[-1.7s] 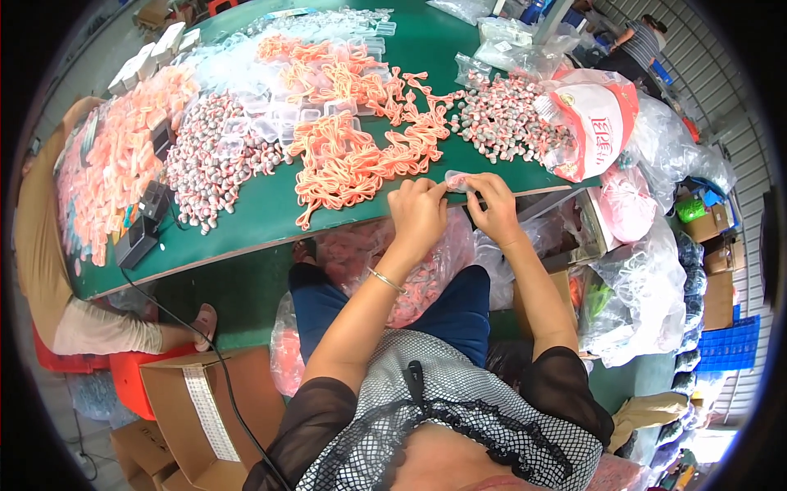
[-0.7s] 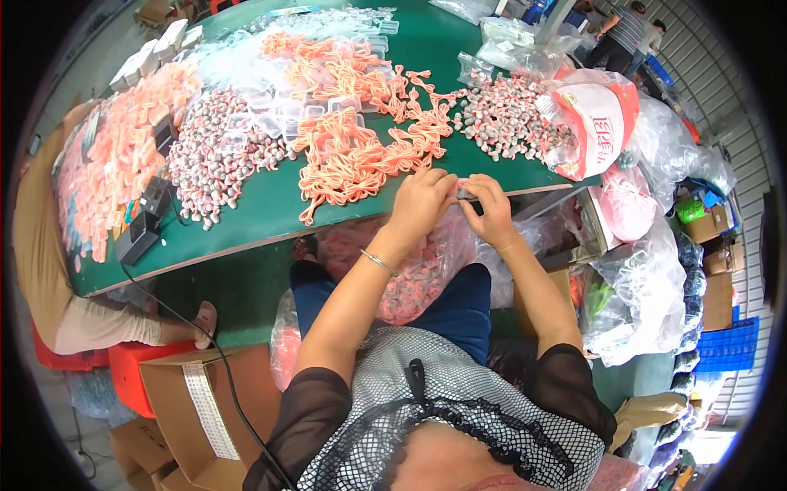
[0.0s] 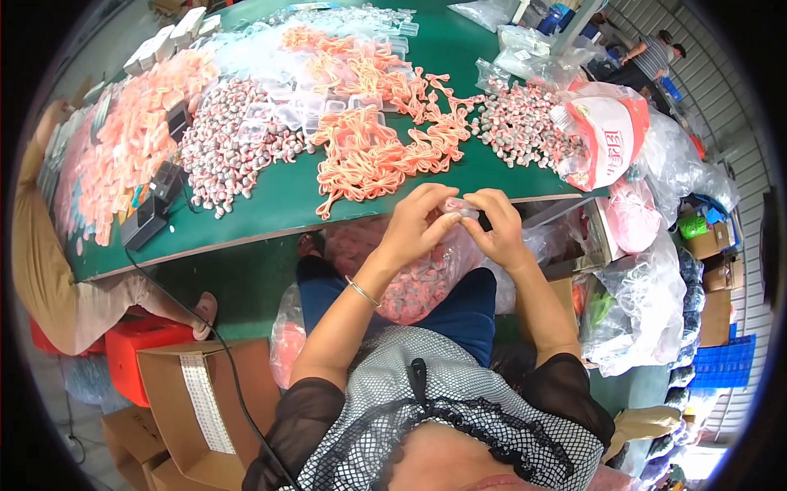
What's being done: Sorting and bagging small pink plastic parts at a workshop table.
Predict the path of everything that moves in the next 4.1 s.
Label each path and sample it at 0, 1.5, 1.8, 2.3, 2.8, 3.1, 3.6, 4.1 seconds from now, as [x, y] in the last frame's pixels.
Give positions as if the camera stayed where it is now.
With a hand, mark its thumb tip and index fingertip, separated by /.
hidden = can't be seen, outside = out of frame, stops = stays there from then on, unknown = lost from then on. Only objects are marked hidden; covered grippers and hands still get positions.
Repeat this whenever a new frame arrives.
small clear plastic case: [459, 207] [448, 207] [448, 207] [453, 206] [452, 210] [455, 215] [450, 222] [444, 212]
left hand: [453, 216]/[453, 195] [445, 212]/[447, 185] [434, 206]/[441, 183] [436, 206]/[447, 180] [434, 208]/[446, 183] [442, 219]/[449, 194] [442, 228]/[443, 211] [438, 228]/[435, 191]
right hand: [463, 218]/[469, 198] [453, 220]/[460, 195] [452, 222]/[459, 195] [456, 220]/[462, 196] [455, 225]/[462, 203] [457, 225]/[466, 203] [447, 233]/[457, 211] [446, 230]/[454, 196]

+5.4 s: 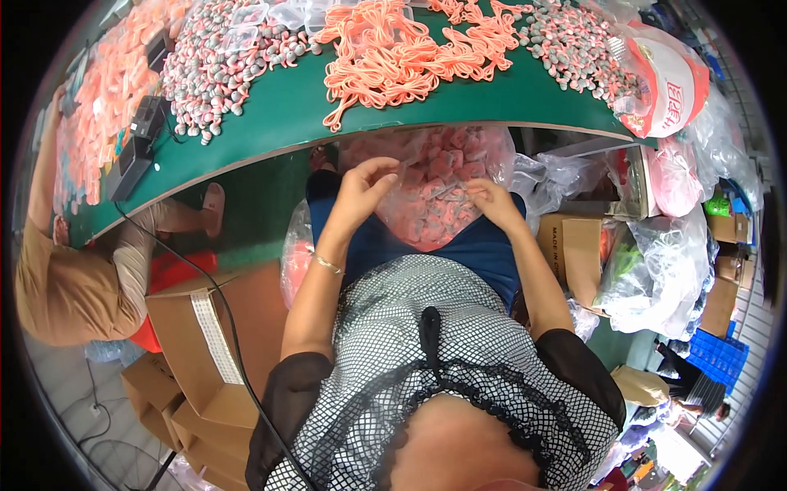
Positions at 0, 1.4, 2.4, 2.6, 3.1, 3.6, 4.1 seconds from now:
small clear plastic case: hidden hidden outside [528, 71] [520, 91] stops
left hand: [392, 176]/[396, 164] [251, 106]/[248, 93] [247, 105]/[244, 91] [241, 107]/[240, 96] [287, 88]/[288, 79] [500, 97]/[498, 89] [514, 102]/[515, 96]
right hand: [470, 195]/[467, 185] [465, 3]/outside [494, 6]/outside [542, 93]/[547, 89] [564, 104]/[560, 91] [554, 82]/[556, 71] [526, 106]/[531, 98]

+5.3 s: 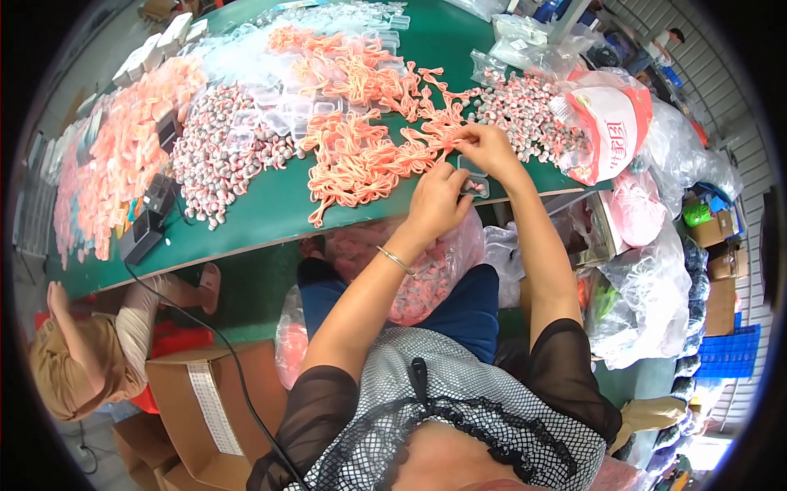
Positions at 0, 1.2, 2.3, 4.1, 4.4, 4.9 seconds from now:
coiled peach cord: [453, 139] [474, 184] [470, 187] hidden hidden hidden
left hand: [468, 199]/[465, 179] [466, 197]/[466, 168] [459, 179]/[452, 172] [456, 197]/[461, 173] [458, 193]/[464, 176] [464, 192]/[462, 177]
right hand: [456, 147]/[457, 139] [488, 173]/[485, 161] [483, 187]/[487, 178] [477, 198]/[480, 187] stops

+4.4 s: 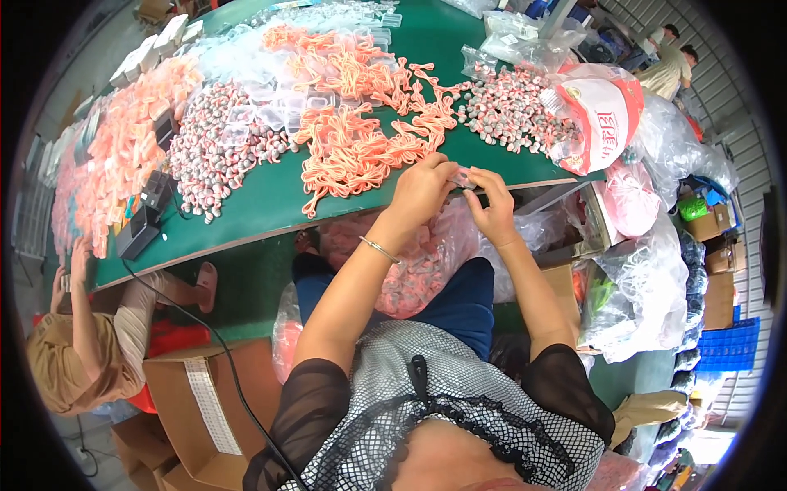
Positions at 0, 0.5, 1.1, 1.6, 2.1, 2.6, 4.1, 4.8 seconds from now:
small clear plastic case: [464, 178] [465, 177] [466, 177] [464, 176] [464, 180] [447, 204] hidden hidden
small clear plastic case: hidden hidden hidden hidden hidden hidden [398, 108] [468, 162]
left hand: [450, 185]/[455, 167] [456, 184]/[454, 168] [458, 182]/[455, 173] [454, 179]/[458, 170] [453, 185]/[454, 168] [441, 210]/[437, 200] [286, 163]/[281, 151] [282, 177]/[278, 169]
right hand: [469, 192]/[472, 178] [472, 190]/[472, 176] [472, 187]/[473, 175] [472, 186]/[473, 176] [466, 190]/[471, 173] [451, 211]/[453, 197] [421, 114]/[426, 111] [480, 172]/[480, 164]

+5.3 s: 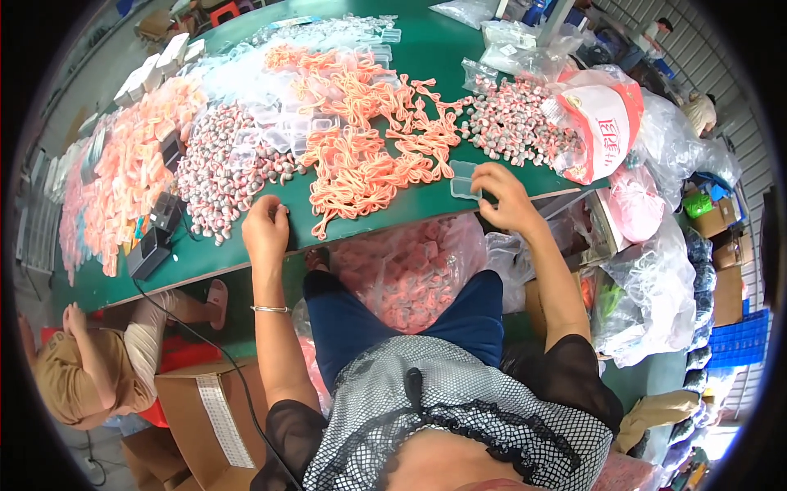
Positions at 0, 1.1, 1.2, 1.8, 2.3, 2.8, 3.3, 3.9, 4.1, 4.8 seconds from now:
coiled peach cord: hidden hidden hidden [463, 150] [469, 184] [468, 188] [471, 190] [475, 192] [473, 191] [467, 190]
left hand: [278, 206]/[275, 200] [459, 188]/[455, 185] [459, 190]/[454, 185] [460, 203]/[454, 181] [457, 202]/[459, 173] [459, 201]/[464, 182] [459, 200]/[468, 184] [461, 198]/[470, 177] [461, 200]/[469, 175] [452, 187]/[452, 168]
right hand: [483, 196]/[481, 189] [474, 189]/[476, 186] [476, 186]/[478, 182] [467, 159]/[471, 160] [472, 187]/[473, 181] [476, 189]/[476, 183] [477, 183]/[479, 181] [481, 176]/[488, 164] [481, 176]/[489, 166] [477, 198]/[482, 193]

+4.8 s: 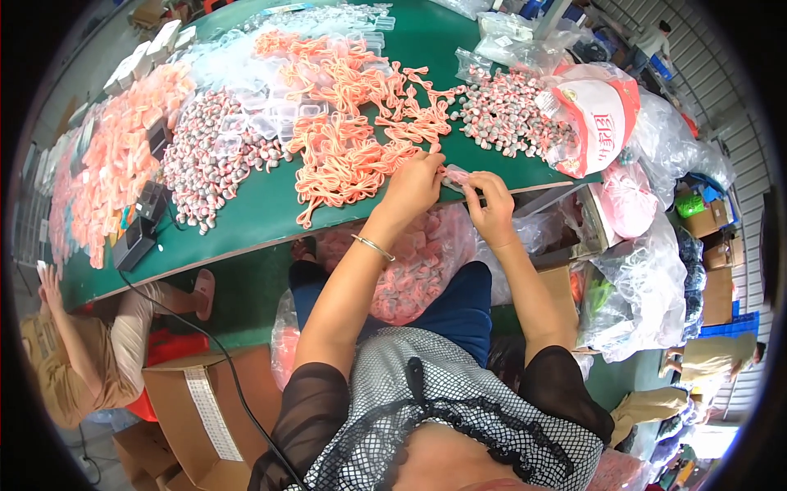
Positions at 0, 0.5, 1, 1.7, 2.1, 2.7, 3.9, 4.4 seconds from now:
small clear plastic case: [456, 178] [456, 177] [458, 178] [459, 181] [452, 196] [422, 247] hidden hidden
small clear plastic case: hidden hidden hidden hidden hidden hidden [422, 89] [457, 167]
coiled peach cord: hidden hidden hidden hidden hidden hidden [430, 98] [469, 164]
left hand: [440, 176]/[440, 157] [445, 175]/[440, 169] [449, 178]/[442, 177] [445, 185]/[448, 163] [442, 206]/[441, 190] [418, 253]/[412, 245] [384, 176]/[382, 168] [435, 187]/[438, 169]
right hand: [465, 187]/[471, 183] [466, 183]/[472, 179] [466, 183]/[473, 180] [462, 195]/[467, 185] [455, 204]/[459, 188] [405, 134]/[404, 129] [427, 83]/[430, 84] [465, 153]/[464, 152]

